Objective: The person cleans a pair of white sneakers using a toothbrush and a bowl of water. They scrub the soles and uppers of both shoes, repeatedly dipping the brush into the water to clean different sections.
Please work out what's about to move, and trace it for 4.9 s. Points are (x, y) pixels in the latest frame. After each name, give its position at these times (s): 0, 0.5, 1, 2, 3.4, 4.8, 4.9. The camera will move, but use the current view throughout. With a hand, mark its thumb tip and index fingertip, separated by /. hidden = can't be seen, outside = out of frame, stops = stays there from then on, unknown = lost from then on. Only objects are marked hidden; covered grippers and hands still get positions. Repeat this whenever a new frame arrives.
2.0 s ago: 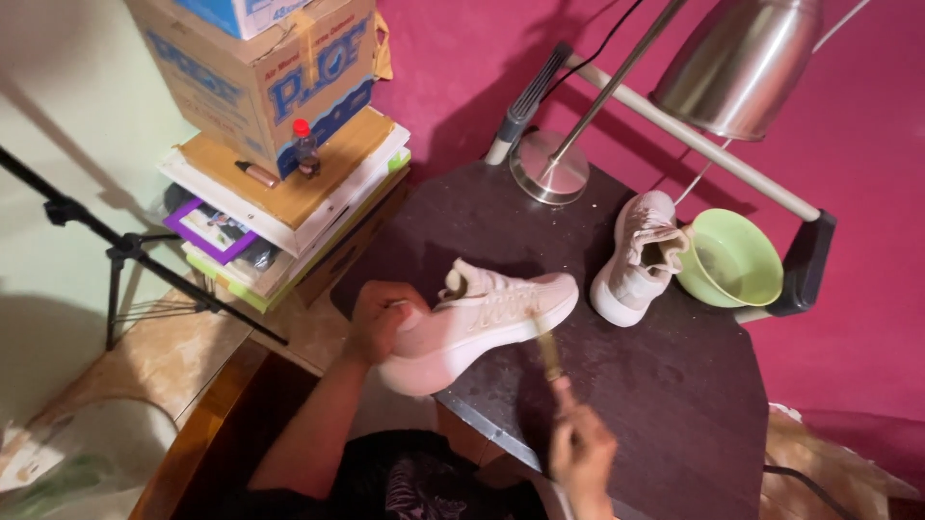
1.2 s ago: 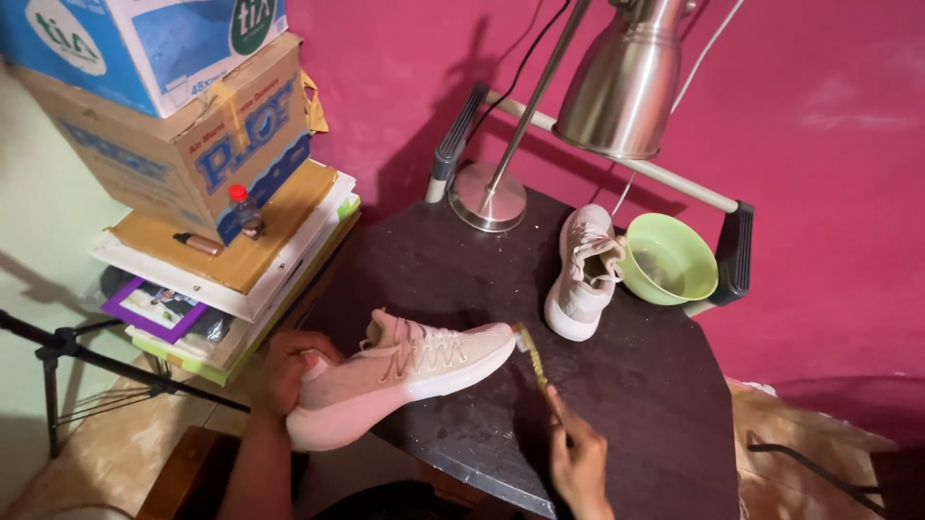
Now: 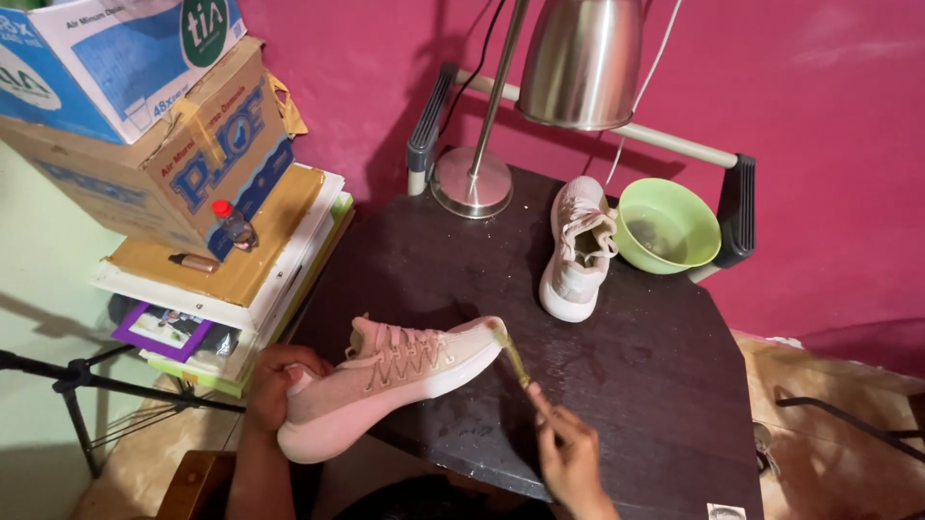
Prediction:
white sneaker: (390, 378) (392, 379) (397, 375) (432, 349) (450, 329) (444, 337) (440, 337)
yellow toothbrush: (526, 381) (535, 364) (498, 407) (501, 388) (446, 452) (513, 410) (487, 436)
left hand: (304, 370)/(324, 378) (304, 373)/(326, 376) (310, 374)/(334, 372) (355, 366)/(375, 364) (386, 351)/(403, 346) (396, 337)/(413, 335) (387, 341)/(405, 341)
right hand: (540, 417)/(535, 388) (554, 405)/(546, 374) (525, 445)/(511, 416) (519, 431)/(512, 400) (483, 482)/(460, 463) (531, 449)/(528, 423) (507, 470)/(500, 446)

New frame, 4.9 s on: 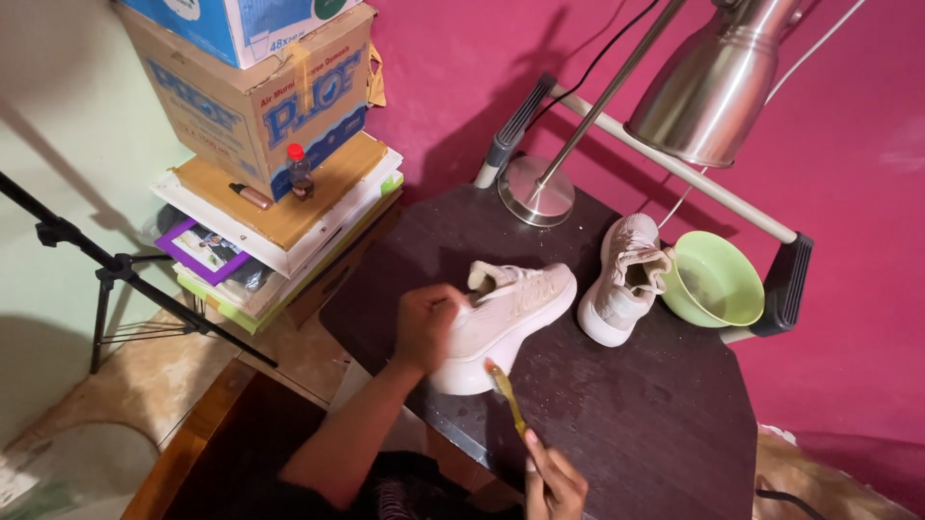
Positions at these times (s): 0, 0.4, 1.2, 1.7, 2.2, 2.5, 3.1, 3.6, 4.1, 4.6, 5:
white sneaker: (502, 318) (449, 337) (437, 342) (432, 340) (433, 345) (429, 344) (463, 360) (475, 377) (473, 375) (448, 361) (448, 355)
yellow toothbrush: (519, 423) (506, 392) (562, 372) (572, 368) (567, 368) (579, 366) (596, 380) (578, 395) (585, 395) (576, 395) (553, 398)
left hand: (453, 308)/(467, 313) (378, 319)/(395, 323) (365, 314)/(378, 318) (364, 311)/(369, 318) (363, 311)/(367, 324) (361, 313)/(366, 324) (402, 351)/(395, 362) (410, 394)/(402, 394) (409, 393)/(402, 395) (386, 345)/(382, 354) (386, 338)/(379, 348)
right hand: (530, 459)/(532, 435) (527, 431)/(521, 449) (571, 413)/(570, 383) (579, 403)/(578, 374) (577, 404)/(575, 372) (587, 401)/(585, 375) (604, 415)/(601, 388) (588, 438)/(584, 404) (594, 439)/(594, 404) (577, 437)/(586, 407) (564, 437)/(555, 459)

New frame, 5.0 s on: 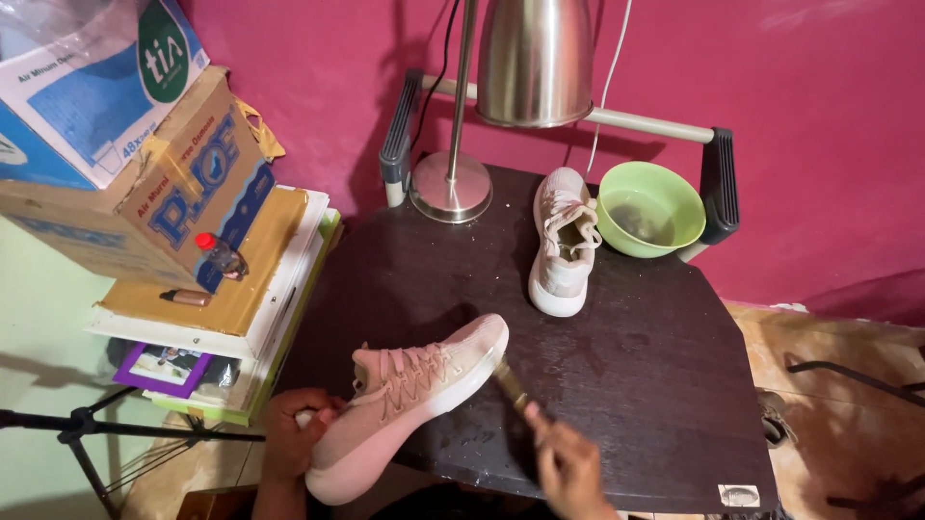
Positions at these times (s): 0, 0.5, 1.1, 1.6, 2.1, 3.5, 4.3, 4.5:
white sneaker: (405, 397) (414, 382) (445, 337) (445, 331) (442, 339) stops
yellow toothbrush: (520, 399) (537, 369) (508, 385) (514, 376) (467, 427) (449, 486) (460, 454) (475, 426)
left hand: (332, 409)/(332, 420) (340, 394)/(341, 398) (380, 356)/(384, 363) (385, 350)/(387, 358) (370, 375)/(392, 356) stops
right hand: (542, 434)/(541, 459) (555, 410)/(550, 380) (530, 423)/(522, 435) (540, 412)/(524, 411) (498, 453)/(476, 437) (489, 510)/(463, 495) (495, 475)/(469, 459) (501, 462)/(485, 436)

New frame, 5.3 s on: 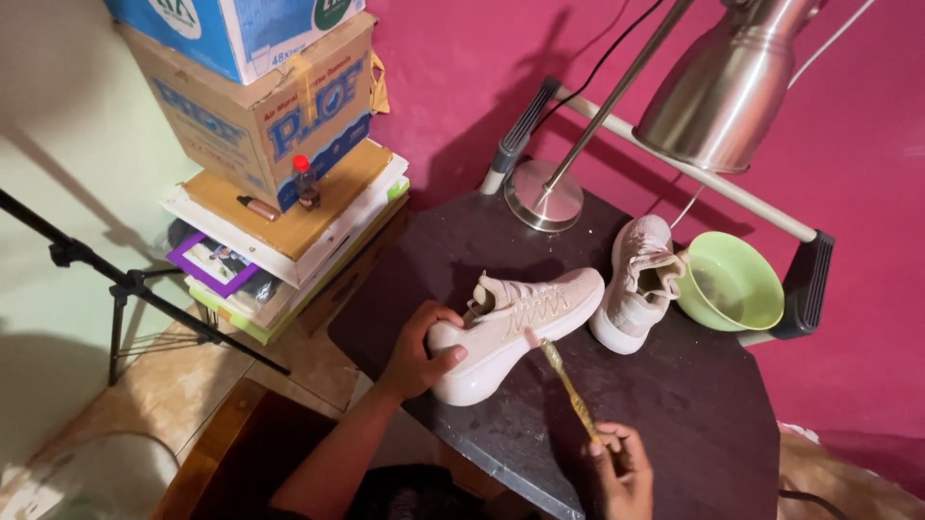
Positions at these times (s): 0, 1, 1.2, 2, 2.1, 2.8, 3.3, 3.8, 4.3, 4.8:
white sneaker: (513, 328) (496, 353) (499, 353) (500, 353) (499, 355) (511, 354) (513, 351) (517, 353) (524, 351) (527, 353)
yellow toothbrush: (577, 403) (624, 412) (649, 400) (586, 390) (623, 392) (567, 391) (608, 393) (648, 400) (634, 391) (641, 387)
left hand: (462, 349)/(458, 327) (426, 356)/(432, 343) (428, 357)/(432, 347) (429, 355)/(431, 343) (429, 358)/(433, 347) (448, 356)/(449, 349) stops
right hand: (592, 444)/(598, 428) (673, 419)/(660, 414) (703, 409)/(688, 406) (628, 387)/(616, 387) (672, 393)/(657, 393) (608, 394)/(599, 393) (651, 398)/(639, 398) (693, 409)/(679, 411) (679, 399)/(668, 400) (680, 398)/(668, 397)

